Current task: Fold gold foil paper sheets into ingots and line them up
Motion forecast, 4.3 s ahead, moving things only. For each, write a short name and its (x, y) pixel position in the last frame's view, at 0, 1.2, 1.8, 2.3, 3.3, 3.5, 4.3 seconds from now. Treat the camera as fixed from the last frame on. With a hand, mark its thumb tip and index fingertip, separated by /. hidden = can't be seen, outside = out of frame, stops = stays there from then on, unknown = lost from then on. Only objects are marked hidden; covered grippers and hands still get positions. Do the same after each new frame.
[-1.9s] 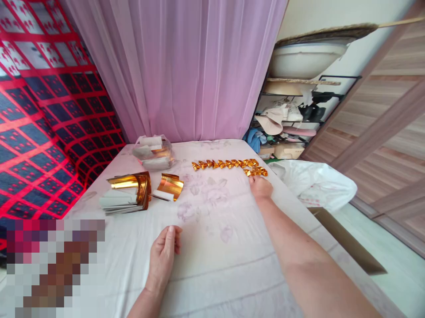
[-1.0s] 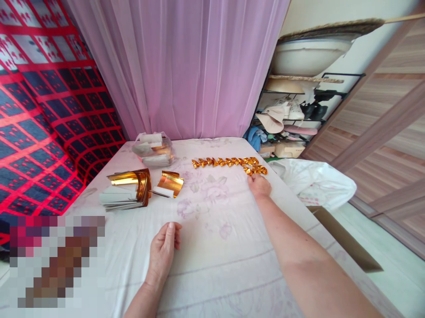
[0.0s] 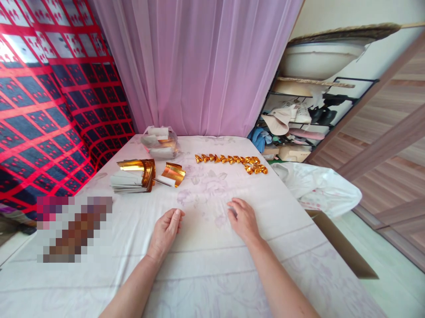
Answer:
gold foil paper sheet: (174, 173) (175, 172) (176, 172) (175, 175) (182, 180) (192, 190) (201, 209)
left hand: (181, 210)/(184, 218) (174, 185)/(174, 188) (171, 183)/(173, 188) (172, 187)/(174, 188) (180, 191)/(183, 194) (186, 201)/(189, 205) (208, 233)/(205, 231)

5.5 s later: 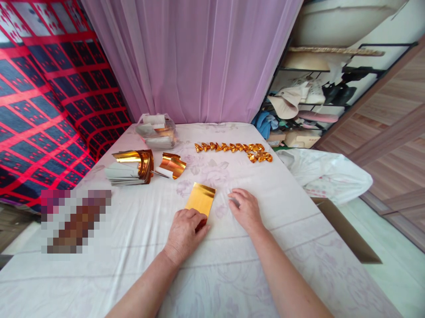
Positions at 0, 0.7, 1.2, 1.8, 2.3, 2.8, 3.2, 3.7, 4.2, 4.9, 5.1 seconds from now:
gold foil paper sheet: (201, 201) (200, 201) (200, 201) (200, 202) (203, 204) (207, 217) (205, 218) (203, 220) (204, 221) (204, 216) (202, 216)
left hand: (207, 226)/(206, 222) (207, 225)/(207, 222) (207, 228)/(207, 222) (200, 225)/(203, 226) (190, 213)/(191, 201) (191, 212)/(190, 195) (192, 213)/(194, 207) (192, 217)/(197, 208) (193, 224)/(200, 218) (207, 238)/(209, 221) (212, 243)/(211, 221)
right hand: (232, 200)/(227, 197) (231, 201)/(227, 198) (232, 200)/(227, 198) (225, 204)/(215, 193) (214, 210)/(211, 213) (210, 212)/(209, 197) (218, 227)/(208, 209) (219, 233)/(206, 223) (217, 230)/(221, 239) (213, 215)/(213, 220) (214, 215)/(211, 211)

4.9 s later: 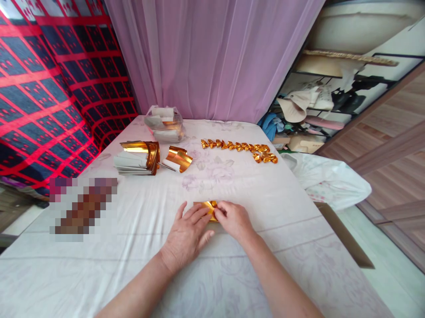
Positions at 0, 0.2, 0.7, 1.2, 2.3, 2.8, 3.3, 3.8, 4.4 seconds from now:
gold foil paper sheet: (209, 210) (207, 210) (207, 210) (207, 211) (200, 216) stops
left hand: (212, 231)/(214, 215) (216, 236)/(215, 216) (215, 236)/(214, 216) (214, 233)/(213, 216) (192, 210)/(192, 209) (192, 208)/(192, 211) (192, 209)/(192, 213) (192, 210)/(191, 214) (191, 208)/(192, 211)
right hand: (217, 210)/(217, 215) (217, 210)/(215, 206) (216, 207)/(214, 203) (217, 207)/(216, 206) (210, 211)/(209, 211) (210, 208)/(209, 211) (209, 209)/(208, 211) (210, 209)/(208, 212) (212, 210)/(208, 209)

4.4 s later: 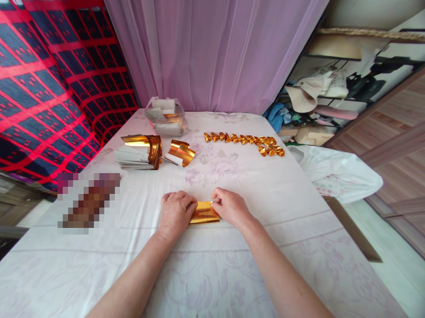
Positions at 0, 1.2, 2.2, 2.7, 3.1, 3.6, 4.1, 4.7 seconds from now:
left hand: (194, 203)/(196, 205) (201, 214)/(196, 205) (201, 216)/(196, 205) (201, 219)/(196, 205) (201, 218)/(196, 205) (205, 220)/(197, 205) (203, 221)/(197, 206) (192, 223)/(197, 205)
right hand: (216, 204)/(212, 203) (209, 216)/(211, 208) (207, 219)/(208, 222) (215, 223)/(215, 222) (227, 220)/(221, 220) (212, 219)/(211, 223) stops

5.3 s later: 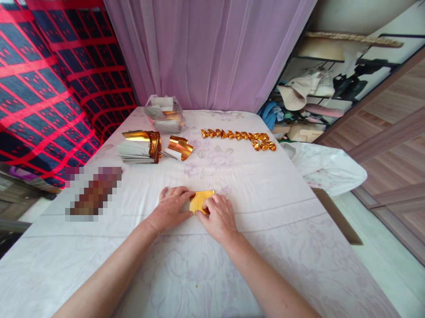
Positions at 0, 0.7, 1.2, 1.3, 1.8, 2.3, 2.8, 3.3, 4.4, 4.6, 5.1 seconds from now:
left hand: (191, 211)/(195, 195) (189, 211)/(195, 195) (189, 212)/(195, 194) (189, 212)/(196, 194) (189, 210)/(195, 195) (204, 226)/(208, 209) (200, 228)/(205, 211) (191, 217)/(197, 211) (194, 207)/(193, 208) (192, 208)/(191, 209) (192, 204)/(190, 208)
right hand: (198, 211)/(204, 211) (214, 209)/(212, 198) (204, 215)/(208, 193) (210, 213)/(213, 193) (197, 232)/(198, 206) (207, 231)/(209, 205) (208, 231)/(210, 205) (212, 220)/(208, 206) (213, 211)/(212, 213) (214, 208)/(214, 211) (214, 206)/(217, 211)

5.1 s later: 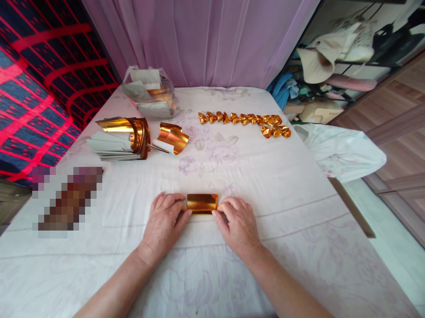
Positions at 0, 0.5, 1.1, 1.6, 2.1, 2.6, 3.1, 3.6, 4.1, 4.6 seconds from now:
left hand: (188, 209)/(187, 213) (189, 210)/(187, 214) (189, 208)/(186, 216) (189, 208)/(187, 216) (190, 208)/(186, 216) (189, 208)/(186, 216) (189, 208)/(185, 216) (188, 208)/(193, 209) stops
right hand: (216, 210)/(219, 215) (215, 208)/(219, 214) (215, 207)/(219, 214) (215, 207)/(220, 215) (215, 206)/(220, 214) (215, 207)/(220, 214) (215, 207)/(219, 214) (216, 207)/(217, 210) (208, 206)/(216, 209) (207, 206)/(216, 207)

